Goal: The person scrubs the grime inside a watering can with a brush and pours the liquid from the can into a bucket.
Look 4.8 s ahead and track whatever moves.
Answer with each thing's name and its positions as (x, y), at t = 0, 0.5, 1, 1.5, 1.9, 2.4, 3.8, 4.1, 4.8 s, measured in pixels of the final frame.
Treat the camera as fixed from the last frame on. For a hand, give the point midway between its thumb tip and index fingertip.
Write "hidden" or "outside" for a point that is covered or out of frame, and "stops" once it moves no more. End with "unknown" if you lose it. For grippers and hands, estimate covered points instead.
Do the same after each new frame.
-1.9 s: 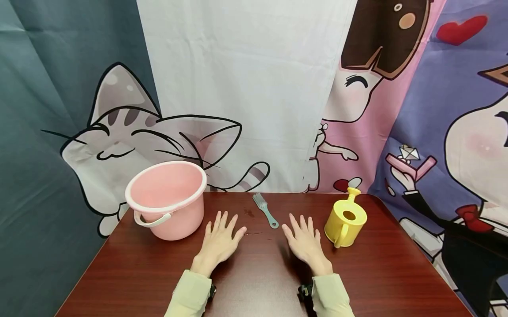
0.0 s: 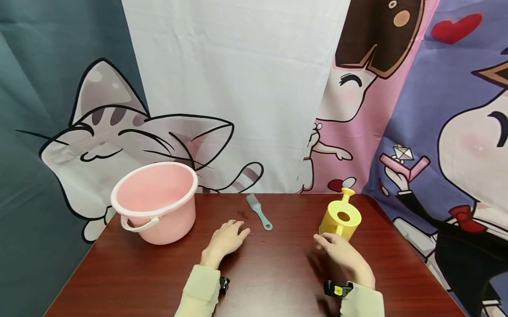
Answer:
left hand: (245, 228) (258, 223) (264, 225) (265, 221) (267, 224) (268, 223) (260, 219) stops
right hand: (315, 242) (333, 249) (332, 241) (327, 240) (328, 234) (325, 230) unknown

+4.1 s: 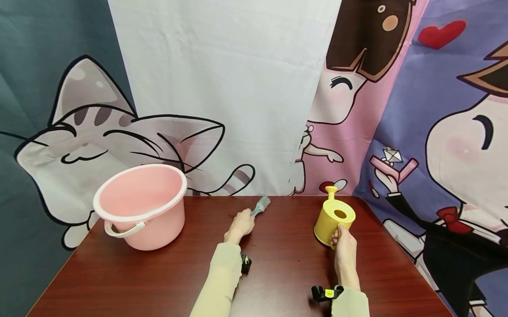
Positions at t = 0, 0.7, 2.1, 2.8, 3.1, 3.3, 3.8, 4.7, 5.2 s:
yellow watering can: hidden (327, 222) (297, 217) (284, 215) (278, 216) stops
gray-green scrub brush: (257, 210) (259, 212) (250, 209) (248, 214) (249, 216) (249, 216) (248, 215) (248, 212) (251, 211)
left hand: (253, 218) (250, 220) (239, 220) (236, 220) (236, 222) (236, 222) (237, 221) (237, 213) (241, 213)

